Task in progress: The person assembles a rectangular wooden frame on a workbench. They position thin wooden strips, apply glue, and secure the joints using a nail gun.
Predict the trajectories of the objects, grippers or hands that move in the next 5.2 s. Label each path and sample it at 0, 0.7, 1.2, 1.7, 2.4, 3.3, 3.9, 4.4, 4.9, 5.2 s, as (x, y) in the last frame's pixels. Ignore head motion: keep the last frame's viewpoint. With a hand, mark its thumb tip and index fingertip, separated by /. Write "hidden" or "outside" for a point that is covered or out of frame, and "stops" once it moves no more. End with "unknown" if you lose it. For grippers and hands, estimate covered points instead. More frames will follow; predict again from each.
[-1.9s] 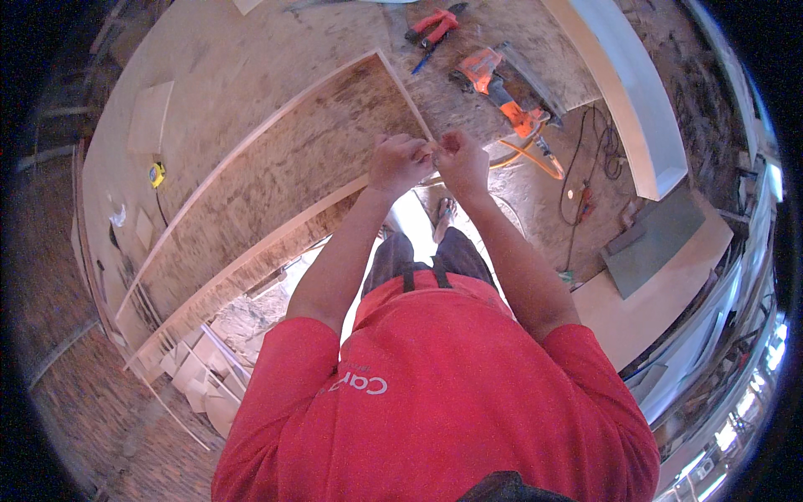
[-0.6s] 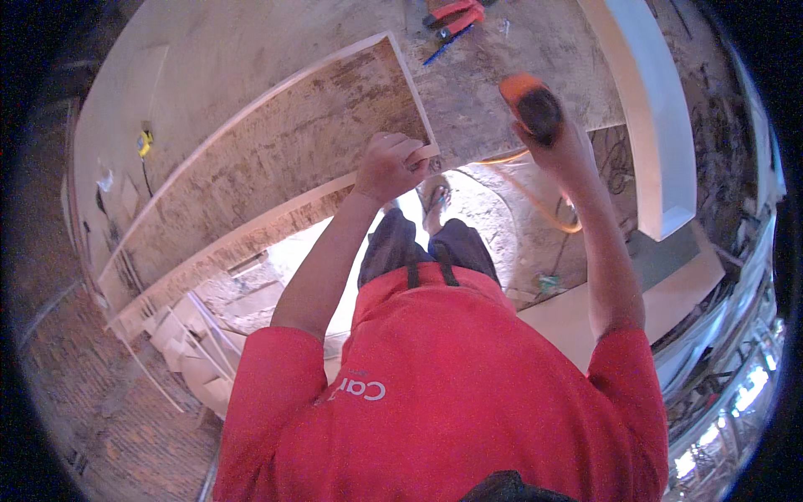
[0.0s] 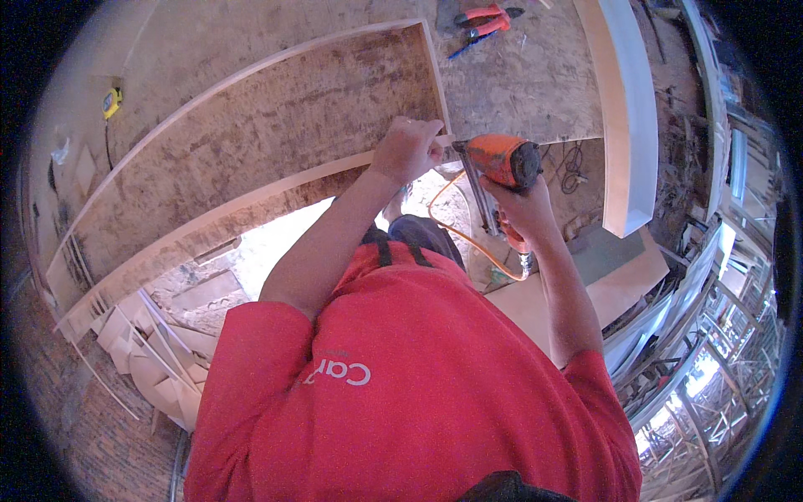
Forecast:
orange pneumatic nail gun: (501, 168) (495, 166) (494, 163) (487, 157) (535, 208) (527, 206) (490, 178) (492, 176) (488, 173) (538, 163)
rectangular frame of thin wooden strips: (289, 183) (288, 183) (285, 184) (284, 186) (313, 172) (297, 179) (306, 176) (306, 176) (305, 176) (315, 173)
left hand: (436, 149)/(434, 136) (437, 151)/(445, 112) (427, 149)/(439, 101) (428, 149)/(439, 103) (419, 120)/(436, 122) (427, 141)/(431, 138) (436, 145)/(483, 120) (438, 147)/(484, 122) (440, 147)/(488, 118) (432, 136)/(458, 86)
right hand: (483, 179)/(492, 168) (478, 175)/(487, 162) (473, 177)/(484, 160) (470, 176)/(479, 156) (516, 214)/(525, 206) (504, 214)/(514, 201) (467, 191)/(479, 183) (468, 186)/(481, 183) (470, 190)/(483, 179) (519, 178)/(521, 169)

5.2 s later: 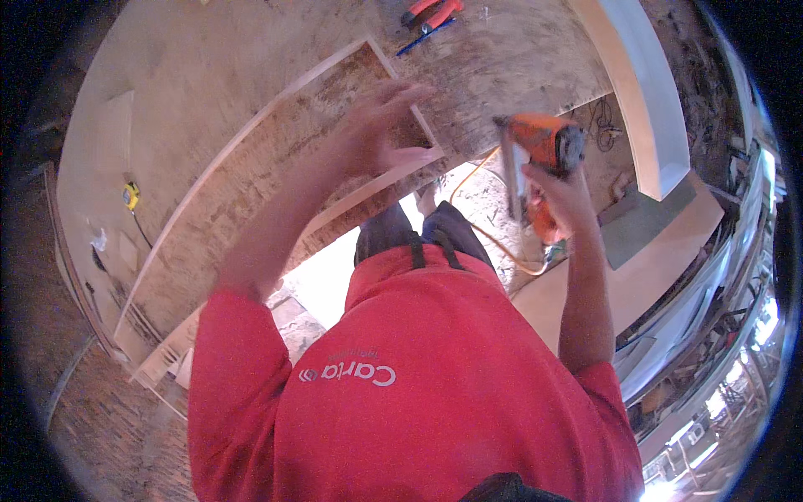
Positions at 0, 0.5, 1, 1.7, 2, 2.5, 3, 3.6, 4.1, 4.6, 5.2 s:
orange pneumatic nail gun: (540, 151) (513, 73) (521, 80) stops
rectangular frame of thin wooden strips: (314, 223) (279, 250) (308, 226) (315, 245) (339, 227) (333, 229) (323, 232) (331, 225) (333, 222) (336, 220) (303, 251)
left hand: (419, 154)/(427, 94) (334, 215)/(323, 196) (335, 201)/(332, 185) (423, 160)/(416, 142) (421, 159)/(420, 153) (427, 164)/(427, 154) (402, 136)/(389, 120) (415, 157)/(407, 141) (418, 149)/(406, 148) (414, 152)/(410, 150) (405, 172)/(402, 157)
right hand: (524, 171)/(528, 158) (507, 85)/(515, 44) (436, 158)/(435, 146) (509, 157)/(513, 145) (509, 158)/(509, 147) (519, 111)/(521, 99) (457, 184)/(459, 175) (433, 220)/(435, 210) (445, 212)/(444, 202) (443, 217)/(445, 208) (458, 192)/(459, 184)

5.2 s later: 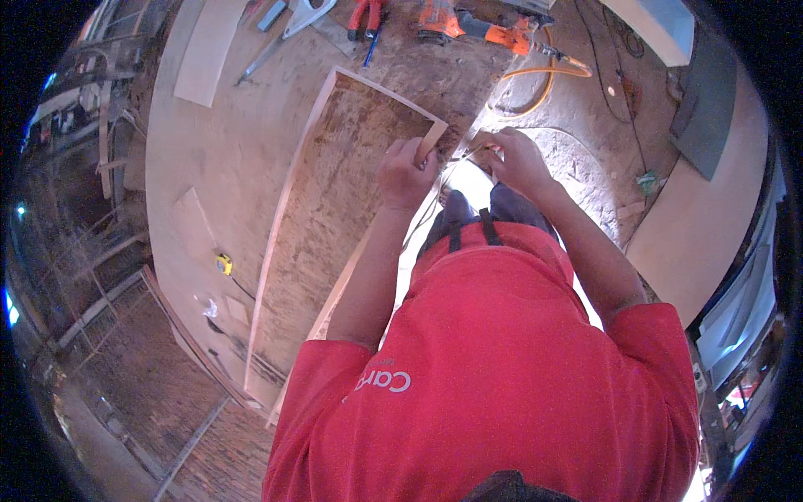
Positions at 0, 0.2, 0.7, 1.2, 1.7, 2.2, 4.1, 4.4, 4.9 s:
orange pneumatic nail gun: (470, 23) (470, 23) (470, 23) (465, 20) (520, 65) (490, 133) (562, 202) (570, 227) (498, 201)
rectangular frame of thin wooden strips: (358, 255) (354, 259) (346, 267) (347, 267) (343, 273) (348, 267) (341, 280) (333, 282) (335, 289)
left hand: (430, 157)/(420, 145) (420, 173)/(412, 165) (405, 195)/(399, 185) (402, 195)/(392, 185) (405, 188)/(399, 175) (412, 184)/(409, 175) (393, 206)/(383, 194) (384, 201)/(377, 190) (398, 202)/(393, 189)
right hand: (490, 152)/(489, 146) (497, 100)/(496, 88) (483, 39)/(487, 18) (478, 38)/(482, 15) (514, 85)/(521, 81) (475, 156)/(487, 141) (549, 206)/(560, 205) (555, 234)/(563, 224) (483, 211)/(498, 199)

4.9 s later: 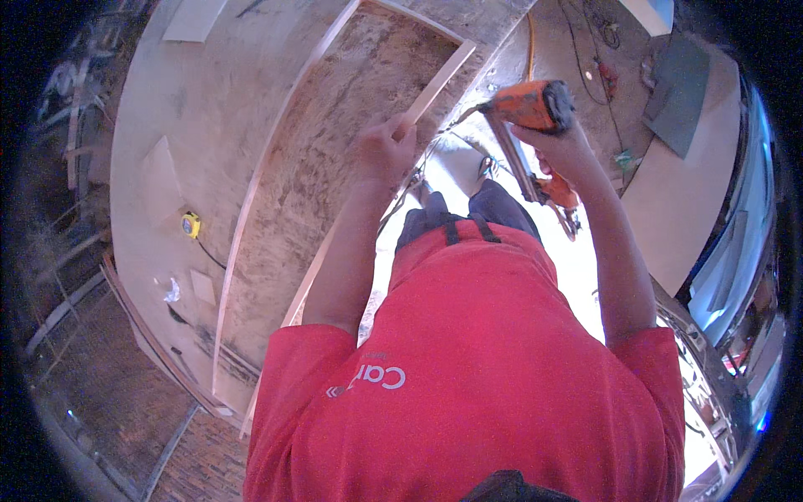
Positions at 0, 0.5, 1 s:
orange pneumatic nail gun: (529, 118) (474, 83) (469, 84)
rectangular frame of thin wooden strips: (329, 238) (351, 218) (352, 219)
right hand: (514, 129)/(525, 122) (456, 103)/(472, 89) (451, 100)/(459, 75)

